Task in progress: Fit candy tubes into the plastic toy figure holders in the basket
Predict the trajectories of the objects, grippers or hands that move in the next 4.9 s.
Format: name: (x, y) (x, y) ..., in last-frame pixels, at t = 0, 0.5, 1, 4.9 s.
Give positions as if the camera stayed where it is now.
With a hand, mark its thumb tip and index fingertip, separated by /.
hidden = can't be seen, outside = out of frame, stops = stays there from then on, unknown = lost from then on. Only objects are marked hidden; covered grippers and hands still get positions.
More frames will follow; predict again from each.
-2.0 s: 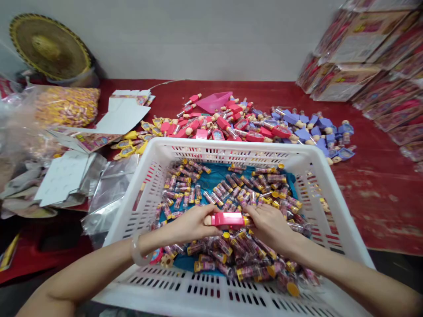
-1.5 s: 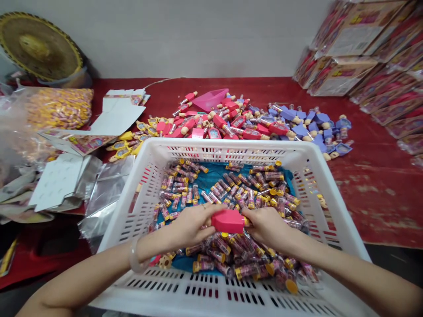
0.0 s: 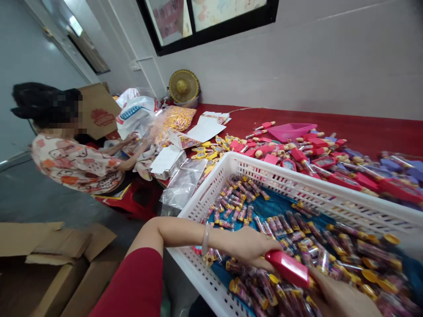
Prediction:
pink toy figure holder with candy tube: (289, 269) (284, 270) (288, 275) (282, 251)
left hand: (278, 278)/(281, 255) (281, 287)/(277, 261) (286, 290)/(277, 288) (274, 260)/(289, 249)

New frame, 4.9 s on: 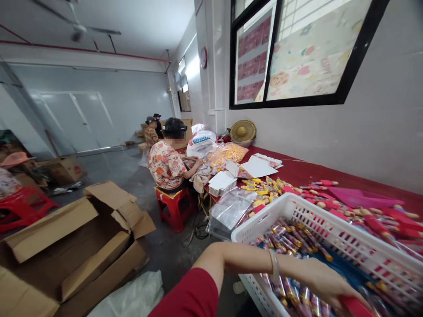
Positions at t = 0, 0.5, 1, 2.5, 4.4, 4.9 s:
pink toy figure holder with candy tube: (357, 307) (361, 304) (365, 300) (359, 302) hidden hidden

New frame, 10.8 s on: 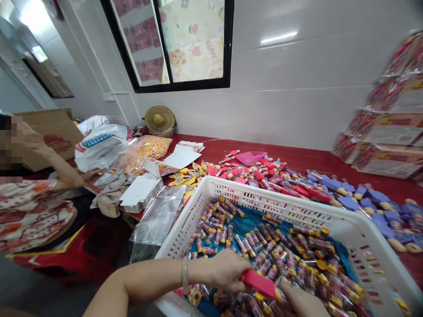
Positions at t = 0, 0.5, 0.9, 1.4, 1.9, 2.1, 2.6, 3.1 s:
pink toy figure holder with candy tube: (259, 284) (258, 283) (258, 291) (260, 291) (259, 296) (258, 283) (260, 287) (260, 288)
left hand: (251, 300)/(248, 279) (249, 297)/(246, 281) (250, 301)/(250, 282) (250, 305)/(248, 287) (246, 293)/(253, 280) (250, 305)/(246, 291) (254, 309)/(244, 299) (256, 311)/(247, 299)

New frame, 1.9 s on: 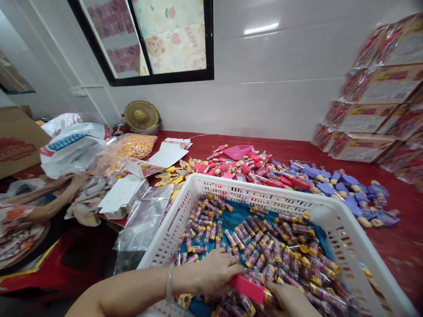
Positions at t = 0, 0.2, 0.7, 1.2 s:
pink toy figure holder with candy tube: (249, 289) (248, 277) (249, 282) (249, 282)
left hand: (236, 289)/(243, 275) (240, 301)/(236, 286) (243, 306)/(234, 295) (245, 307)/(237, 295)
right hand: (275, 304)/(267, 298) (277, 280)/(267, 272) stops

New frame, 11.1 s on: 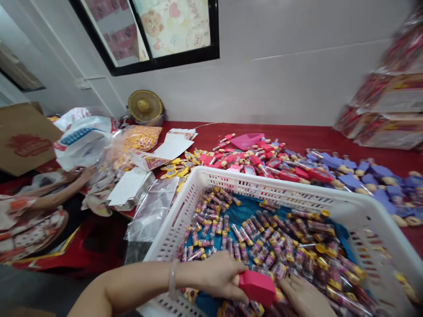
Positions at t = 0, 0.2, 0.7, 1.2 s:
pink toy figure holder with candy tube: (258, 287) (255, 292) (251, 302) (252, 301)
left hand: (249, 308)/(242, 286) (252, 316)/(242, 299) outside/(234, 290) outside/(232, 300)
right hand: (286, 297)/(275, 288) (288, 307)/(274, 291) outside/(271, 305) outside/(273, 302)

